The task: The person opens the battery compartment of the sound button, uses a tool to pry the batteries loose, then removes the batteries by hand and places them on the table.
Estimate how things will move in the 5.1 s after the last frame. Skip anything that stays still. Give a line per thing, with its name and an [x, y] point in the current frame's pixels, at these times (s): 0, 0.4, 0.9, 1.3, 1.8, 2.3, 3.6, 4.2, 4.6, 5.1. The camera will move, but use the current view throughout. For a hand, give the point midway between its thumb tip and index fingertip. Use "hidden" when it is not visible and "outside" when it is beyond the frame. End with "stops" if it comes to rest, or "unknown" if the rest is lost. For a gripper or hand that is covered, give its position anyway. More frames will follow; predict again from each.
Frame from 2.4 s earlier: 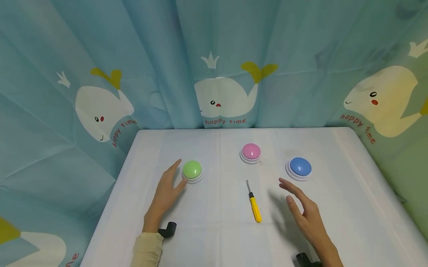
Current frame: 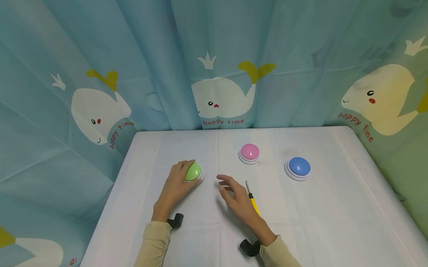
green and white sound button: [194, 173] [198, 173] [203, 173] [208, 174] [211, 176] [213, 176] stops
left hand: [197, 171] [201, 171] [206, 171] [207, 170] [208, 168] [211, 168] [214, 177] stops
right hand: [218, 183] [215, 180] [217, 180] [218, 178] [216, 177] [220, 172] [220, 176] stops

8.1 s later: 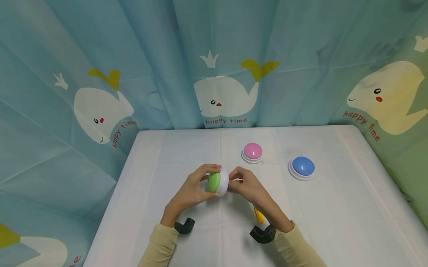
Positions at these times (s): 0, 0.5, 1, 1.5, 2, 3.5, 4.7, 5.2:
green and white sound button: [219, 182] [218, 181] [216, 181] [216, 182] [215, 181] [208, 178] stops
white battery cover: hidden hidden hidden [225, 184] [224, 183] [226, 169] [218, 165] [220, 164]
left hand: [220, 185] [220, 184] [218, 184] [217, 184] [216, 183] [210, 179] stops
right hand: [226, 182] [226, 180] [226, 181] [226, 182] [225, 182] [230, 168] [223, 162] [229, 165]

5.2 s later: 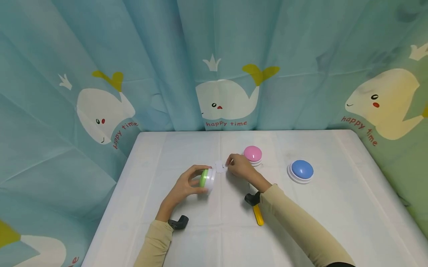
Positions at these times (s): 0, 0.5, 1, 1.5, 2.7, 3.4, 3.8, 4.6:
yellow-handled screwdriver: [256, 208] [256, 208] [256, 208] [248, 191] [236, 181] [223, 190] [224, 184] [226, 181]
left hand: [209, 179] [206, 175] [202, 170] [198, 169] [197, 167] [200, 170] [201, 171] [205, 173]
right hand: [229, 167] [231, 173] [243, 179] [254, 195] [241, 180] [228, 180] stops

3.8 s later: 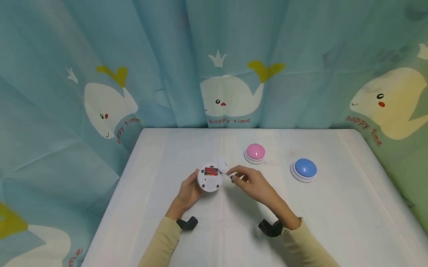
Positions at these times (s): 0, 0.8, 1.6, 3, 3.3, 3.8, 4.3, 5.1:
yellow-handled screwdriver: [235, 178] [235, 175] [241, 173] [242, 177] [241, 180] [244, 181] [250, 183] [249, 187]
right hand: [230, 178] [231, 177] [236, 177] [235, 181] [235, 183] [238, 185] [243, 186] [243, 190]

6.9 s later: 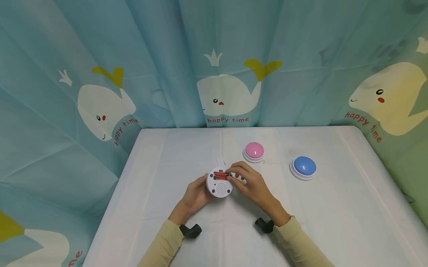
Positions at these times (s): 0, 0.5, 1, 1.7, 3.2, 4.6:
green and white sound button: [219, 182] [217, 183] [213, 182] stops
red and black battery: [222, 174] [221, 174] [222, 172] [230, 162] stops
left hand: [214, 173] [211, 174] [206, 173] stops
right hand: [227, 177] [226, 177] [227, 171] [231, 157] [226, 157] [231, 169]

